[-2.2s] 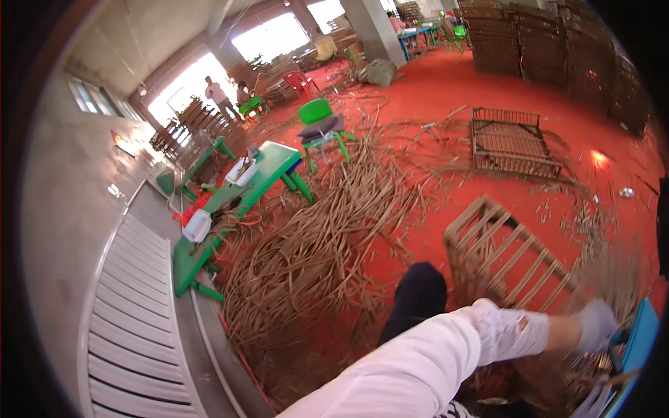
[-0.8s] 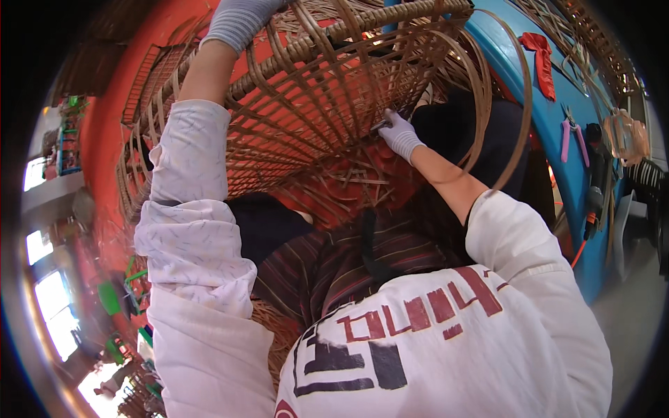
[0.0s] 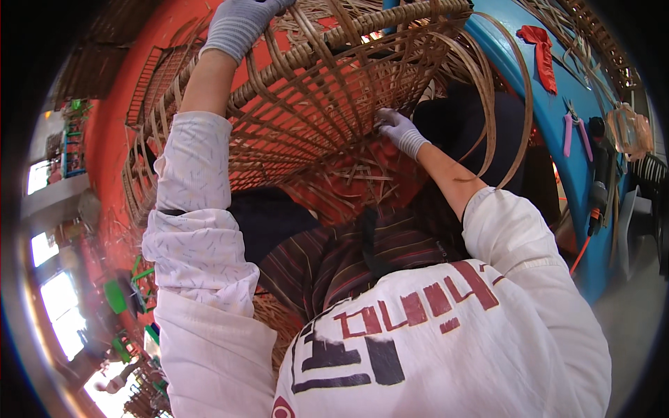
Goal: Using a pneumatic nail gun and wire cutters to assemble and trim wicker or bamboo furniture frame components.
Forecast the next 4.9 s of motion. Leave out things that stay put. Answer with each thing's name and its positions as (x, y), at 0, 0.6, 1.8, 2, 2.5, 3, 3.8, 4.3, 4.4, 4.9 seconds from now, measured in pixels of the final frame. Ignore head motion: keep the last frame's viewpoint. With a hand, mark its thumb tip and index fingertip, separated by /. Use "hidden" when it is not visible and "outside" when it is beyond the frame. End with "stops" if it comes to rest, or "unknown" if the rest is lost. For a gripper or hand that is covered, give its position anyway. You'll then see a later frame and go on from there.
woven wicker basket frame: (303, 104) (307, 102) (296, 118) (293, 121) (289, 125) (287, 130) (286, 130) (283, 127) (283, 129) (290, 124)
left hand: outside outside/(289, 1) (307, 9)/(294, 9) (312, 15)/(302, 15) (326, 26)/(316, 30) (288, 20)/(300, 10) (283, 21)/(301, 11) (289, 22)/(308, 7) stops
right hand: (379, 128)/(377, 111) (376, 134)/(375, 114) (340, 71)/(317, 50) (333, 23)/(332, 17) (319, 54)/(317, 58) (335, 63)/(344, 70) (333, 68)/(358, 70) (344, 58)/(362, 67) (344, 53)/(362, 60) (354, 46)/(360, 55)

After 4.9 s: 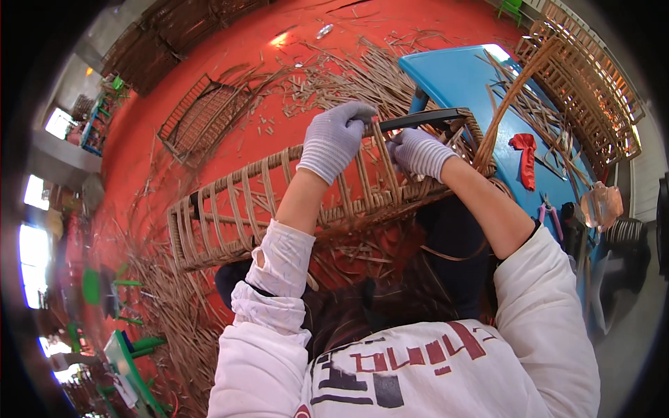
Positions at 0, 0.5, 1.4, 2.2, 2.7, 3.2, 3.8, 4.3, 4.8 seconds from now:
woven wicker basket frame: (334, 196) (339, 195) (283, 196) (288, 189) (287, 189) (283, 193) (333, 199) stops
left hand: (356, 120)/(370, 111) (381, 123)/(378, 119) (391, 117)/(379, 119) (389, 119)/(379, 123) (383, 122)/(379, 124) (374, 128)/(368, 127) (379, 133)/(368, 123) (377, 132)/(363, 128) (378, 131)/(374, 115)
right hand: (392, 148)/(394, 156) (385, 166)/(394, 175) (441, 115)/(407, 97) (419, 79)/(416, 83) (405, 76)/(403, 82) (386, 94)/(385, 97) (387, 97)/(381, 103) (362, 99)/(377, 103) (377, 118)/(379, 115)

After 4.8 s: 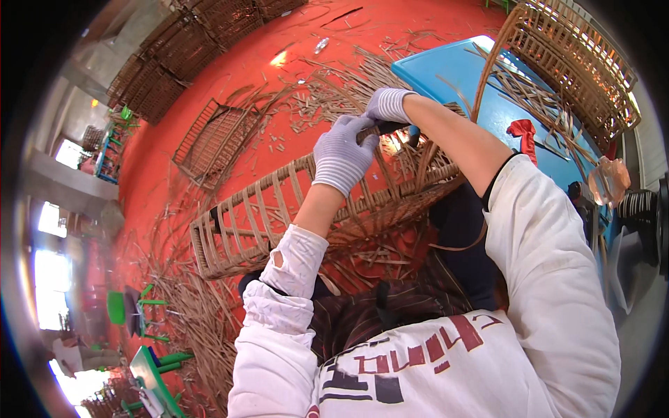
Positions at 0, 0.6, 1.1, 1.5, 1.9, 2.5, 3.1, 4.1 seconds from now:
left hand: (375, 138)/(369, 123) (380, 136)/(372, 127) (380, 131)/(373, 135) (378, 132)/(370, 141) (377, 133)/(372, 136) (379, 136)/(368, 127) (385, 131)/(376, 119) (384, 131)/(378, 129)
right hand: (376, 125)/(377, 122) (369, 127)/(378, 123) (387, 105)/(387, 107) (394, 148)/(380, 148) (399, 138)/(388, 135) (368, 119)/(379, 118) (375, 87)/(375, 90) (401, 144)/(395, 139)

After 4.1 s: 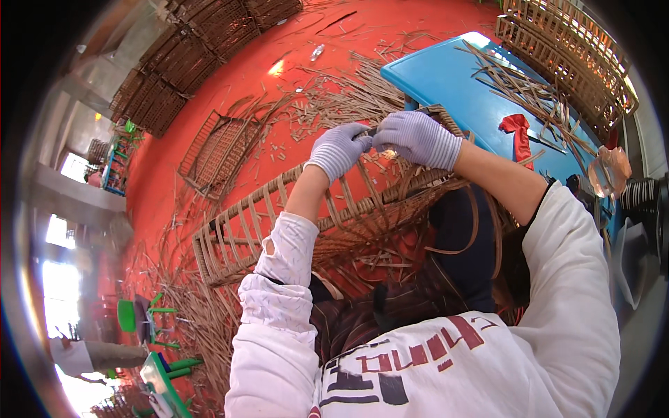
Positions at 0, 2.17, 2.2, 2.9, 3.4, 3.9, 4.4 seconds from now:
left hand: (371, 138)/(366, 136) (368, 135)/(365, 125) (370, 136)/(366, 126) (373, 131)/(372, 135) (371, 133)/(372, 140) (370, 130)/(375, 132) (349, 123)/(363, 117)
right hand: (386, 150)/(379, 146) (348, 114)/(368, 117) (348, 114)/(367, 117) (385, 138)/(380, 129) (385, 144)/(374, 139) (382, 139)/(381, 134) (381, 136)/(382, 130)

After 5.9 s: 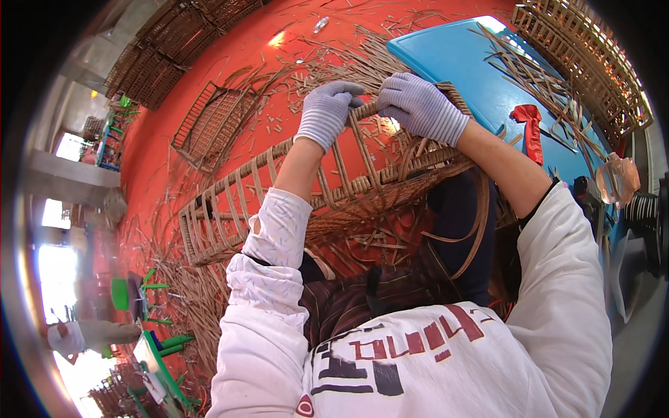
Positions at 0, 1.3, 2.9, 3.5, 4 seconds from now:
woven wicker basket frame: (326, 183) (325, 184) (356, 171) (337, 177) (349, 176)
gray pneumatic nail gun: (583, 193) (583, 193) (589, 208) (587, 136) (372, 109)
left hand: (345, 95)/(362, 89) (372, 104)/(365, 113) (362, 92)/(361, 95) (374, 90)/(362, 96) (378, 85)/(361, 90)
right hand: (383, 111)/(383, 105) (385, 114)/(385, 109) (579, 215)/(596, 207) (609, 138)/(600, 153) (406, 101)/(429, 114)

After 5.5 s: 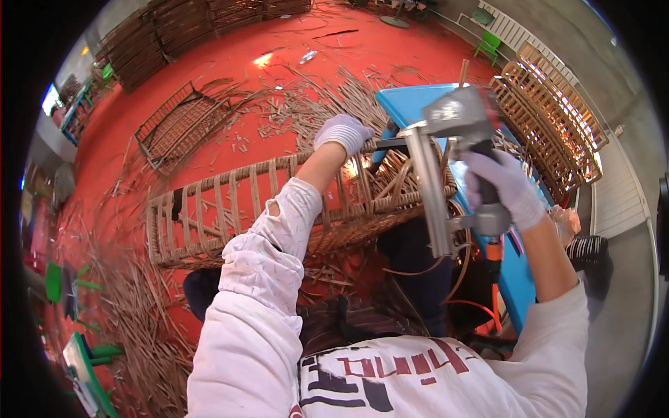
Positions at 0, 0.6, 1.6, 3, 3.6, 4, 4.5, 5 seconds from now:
gray pneumatic nail gun: (462, 157) (534, 261) hidden hidden hidden hidden (541, 253) (541, 253)
pink-handled wire cutters: (514, 240) (514, 240) (511, 194) (397, 145) (401, 137) (493, 188) (509, 218) (509, 218)
left hand: (369, 131)/(354, 134) (361, 128)/(347, 133) (370, 129)/(364, 129) (370, 123)/(363, 123) (363, 115)/(361, 119) (363, 117)/(359, 124) (362, 125)/(361, 130) (366, 134)/(359, 140)
right hand: (467, 156)/(471, 177) (524, 269)/(533, 272) (507, 194)/(508, 176) (404, 151)/(393, 127) (404, 149)/(398, 125) (485, 193)/(496, 180) (409, 179)/(405, 187) (395, 157)/(386, 158)

